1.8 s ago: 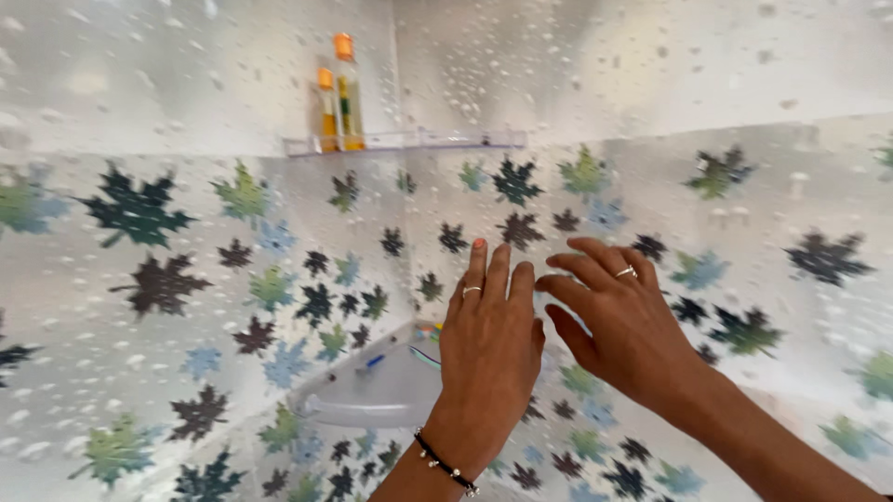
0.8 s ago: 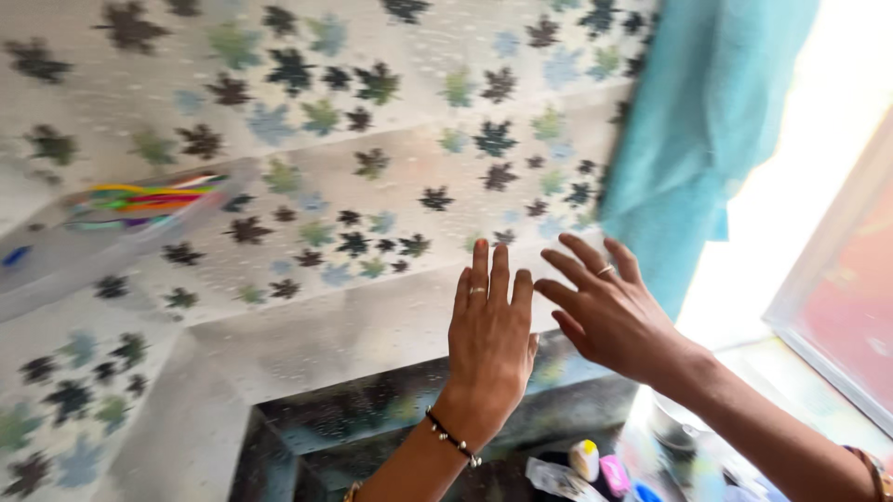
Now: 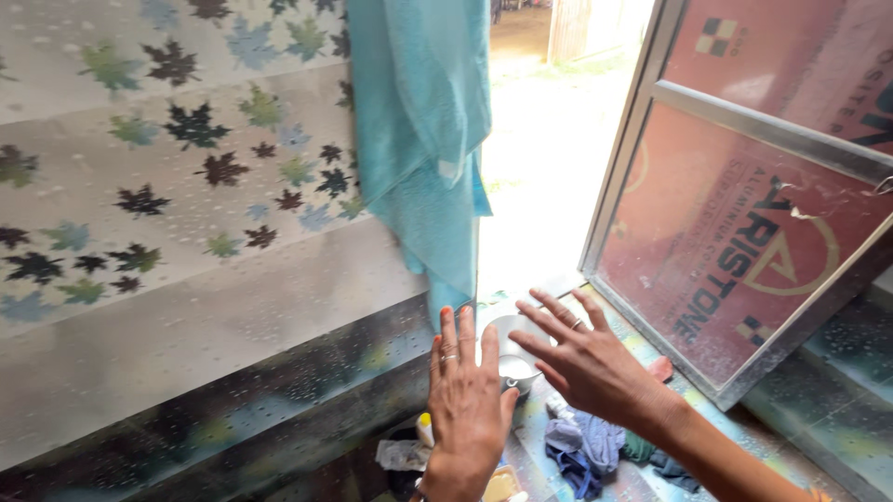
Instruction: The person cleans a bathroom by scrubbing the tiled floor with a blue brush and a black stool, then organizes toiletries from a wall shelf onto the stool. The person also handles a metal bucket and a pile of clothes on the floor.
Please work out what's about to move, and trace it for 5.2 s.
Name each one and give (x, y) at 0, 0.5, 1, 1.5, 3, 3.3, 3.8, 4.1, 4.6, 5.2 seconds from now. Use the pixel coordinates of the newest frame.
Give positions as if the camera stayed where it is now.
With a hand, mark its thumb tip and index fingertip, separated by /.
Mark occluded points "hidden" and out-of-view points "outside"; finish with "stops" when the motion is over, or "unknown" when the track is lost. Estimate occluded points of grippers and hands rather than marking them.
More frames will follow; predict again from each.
left hand: (515, 393)/(487, 319) (490, 356)/(457, 297) (474, 314)/(436, 273) (487, 318)/(441, 285) outside outside outside outside outside outside
right hand: (539, 368)/(511, 332) (505, 340)/(479, 316) (485, 303)/(462, 286) (488, 300)/(447, 288) outside outside outside outside outside (502, 492)/(497, 497)

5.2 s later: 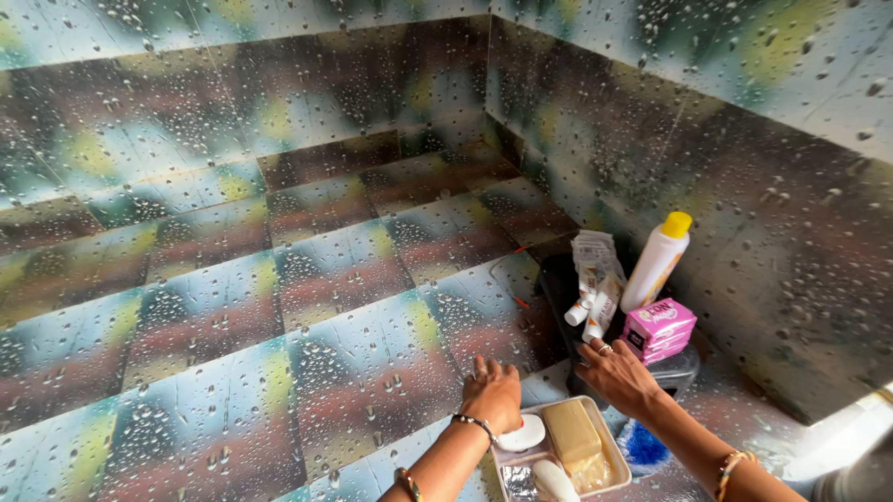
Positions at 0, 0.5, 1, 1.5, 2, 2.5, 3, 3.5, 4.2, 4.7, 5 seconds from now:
metal tongue cleaner with red tips: (505, 275) (505, 275) (505, 275) (505, 275) (489, 270) (477, 267) (630, 229) (642, 309) (678, 376) stops
soap tray with soap bars: (558, 455) (555, 452) (550, 447) (546, 413) stops
left hand: (517, 423)/(504, 362) (482, 445)/(479, 438) (489, 446)/(483, 458) (465, 366)/(468, 377) (452, 368)/(443, 375) (454, 365)/(450, 353) (491, 371)/(473, 337) (509, 374)/(493, 336) outside/(568, 430) outside outside
right hand: (593, 377)/(582, 370) (600, 375)/(578, 362) (564, 361)/(556, 353) (521, 337)/(513, 325) (505, 317)/(501, 305) (500, 307)/(498, 304) (594, 283)/(601, 281) (617, 311)/(629, 326) (635, 491)/(627, 453) outside outside

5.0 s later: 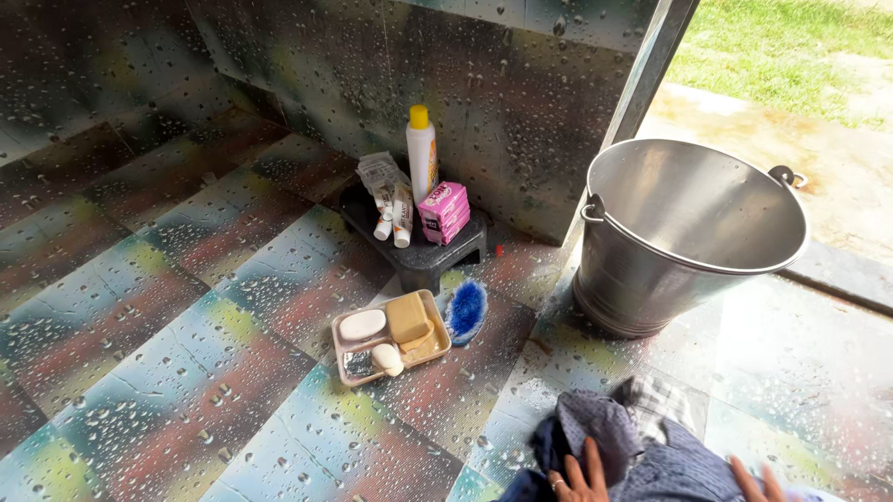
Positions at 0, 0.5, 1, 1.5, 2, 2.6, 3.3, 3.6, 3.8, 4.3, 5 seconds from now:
lavender patterned shirt: (642, 453) (545, 433) outside outside hidden hidden hidden hidden hidden hidden hidden
white plaid shirt: (659, 404) (471, 378) (263, 349) (51, 445) stops
small navy garment: (537, 467) (478, 424) outside outside stops
dark blue-grey trousers: hidden hidden hidden hidden hidden (271, 435) (204, 457) (184, 426) (175, 420) (201, 439) hidden
left hand: (584, 467)/(587, 429) (521, 488)/(503, 443) (162, 490)/(170, 459) outside outside/(276, 471) (199, 411)/(139, 383) (103, 390)/(114, 366) (86, 413)/(60, 362) (46, 411)/(57, 357) (76, 379)/(139, 363) (252, 430)/(246, 430)
right hand: outside/(678, 435) (572, 489)/(557, 430) (252, 465)/(237, 410) outside/(289, 464) outside (128, 371)/(152, 349) (141, 385)/(177, 362) (93, 354)/(120, 346) (107, 385)/(117, 344) (154, 393)/(86, 348) (444, 388)/(433, 370)

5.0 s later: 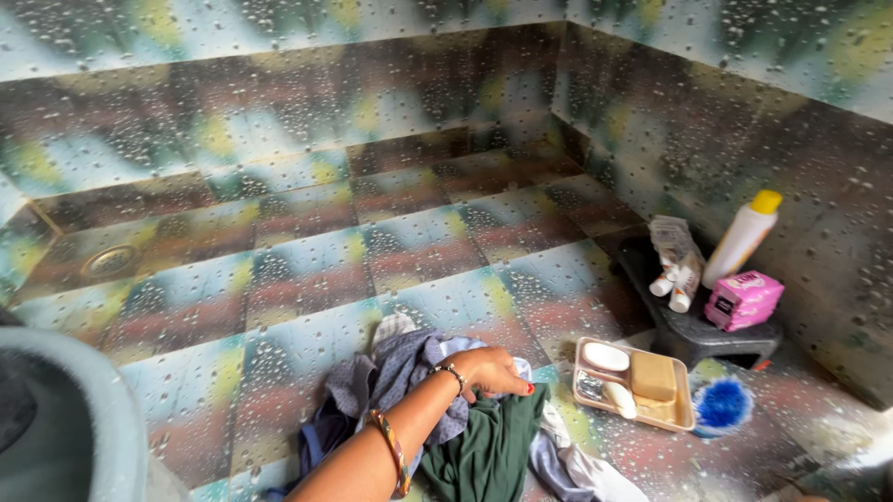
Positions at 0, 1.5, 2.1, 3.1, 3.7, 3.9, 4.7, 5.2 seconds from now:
lavender patterned shirt: (398, 374) (398, 374) (398, 374) (398, 374) (398, 374) (398, 374) (398, 374) (406, 357)
black plastic mug: (11, 397) (11, 397) outside outside outside outside (398, 262) (476, 317)
left hand: (531, 392)/(515, 390) (35, 399)/outside outside outside outside outside (362, 262)/(352, 236) (435, 351)/(423, 340)
right hand: (683, 480)/(671, 453) (114, 379)/(62, 311) outside outside/(80, 495) (58, 342)/(64, 343) (127, 284)/(122, 275) (448, 300)/(434, 292) (504, 346)/(489, 354)

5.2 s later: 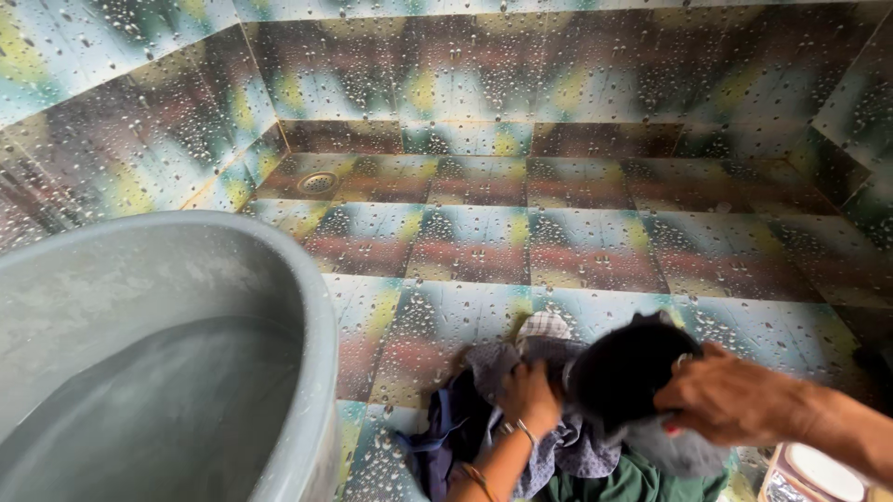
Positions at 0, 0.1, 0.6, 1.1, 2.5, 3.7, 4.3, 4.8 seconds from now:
lavender patterned shirt: (537, 404) (532, 394) (557, 409) (531, 384) (584, 408) (529, 318) (457, 290) (488, 316)
large dark green garment: (635, 481) (635, 481) (635, 481) (635, 481) (635, 481) (635, 481) (635, 481) (622, 445)
white plaid shirt: (544, 328) (544, 328) (544, 328) (544, 328) (544, 328) (544, 328) (544, 328) (581, 363)
small navy garment: (444, 439) (444, 439) (444, 439) (444, 439) (472, 419) (460, 398) stops
black plastic mug: (642, 388) (645, 408) (663, 426) (614, 426) (679, 347) (695, 324) stops
left hand: (556, 385)/(545, 367) (577, 417)/(564, 383) (524, 402)/(519, 389) (569, 433)/(562, 396) (547, 408)/(540, 363) (527, 252)/(480, 225) (426, 237)/(385, 228) (477, 265)/(432, 268)
right hand: (663, 431)/(636, 429) (662, 453)/(647, 449) (679, 478)/(688, 458) (629, 473)/(634, 458) (675, 356)/(687, 353) (553, 289)/(525, 274) (506, 310)/(514, 274) (585, 457)/(552, 408)

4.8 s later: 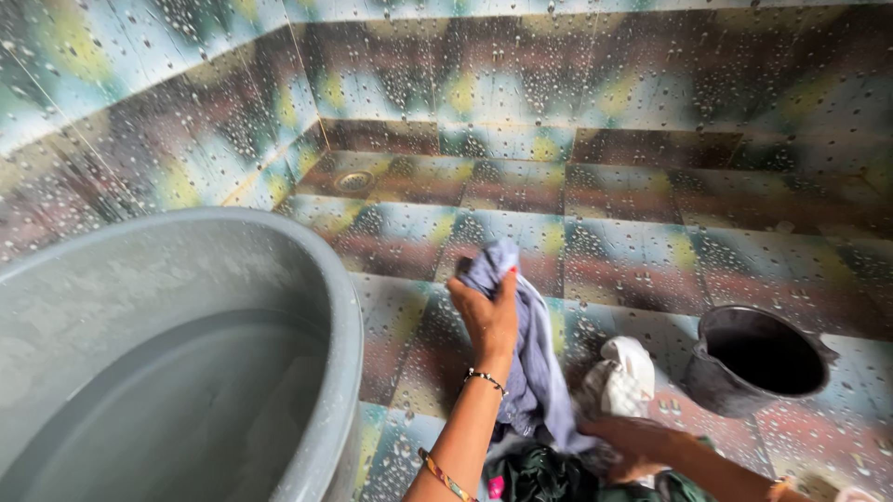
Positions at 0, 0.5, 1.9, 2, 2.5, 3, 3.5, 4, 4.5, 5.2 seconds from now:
lavender patterned shirt: (523, 342) (569, 374) (565, 285) (561, 273) (551, 243) (542, 304) (534, 313) (540, 322) (545, 311) (563, 336)
large dark green garment: (663, 488) outside outside hidden hidden hidden hidden hidden hidden hidden
white plaid shirt: (618, 383) (715, 488) (666, 451) stops
small navy garment: (488, 423) (488, 423) (488, 423) (488, 423) (488, 423) (488, 423) (482, 416) (565, 473) (585, 470) (585, 470)
left hand: (512, 276)/(466, 275) (568, 326)/(528, 328) (508, 191)/(488, 172) (506, 171)/(490, 151) (489, 144)/(479, 142) (526, 240)/(538, 193) (537, 256)/(518, 249) (540, 266)/(521, 248) (551, 257)/(525, 250) (549, 302)/(539, 280)
right hand: (617, 484)/(583, 427) (680, 437)/(644, 399) (636, 225)/(645, 197) (645, 199)/(653, 199) (666, 108)/(653, 118) (570, 219)/(565, 208) (529, 419)/(493, 393) (582, 497)/(557, 461) (530, 315)/(533, 315) (554, 272)/(544, 261)

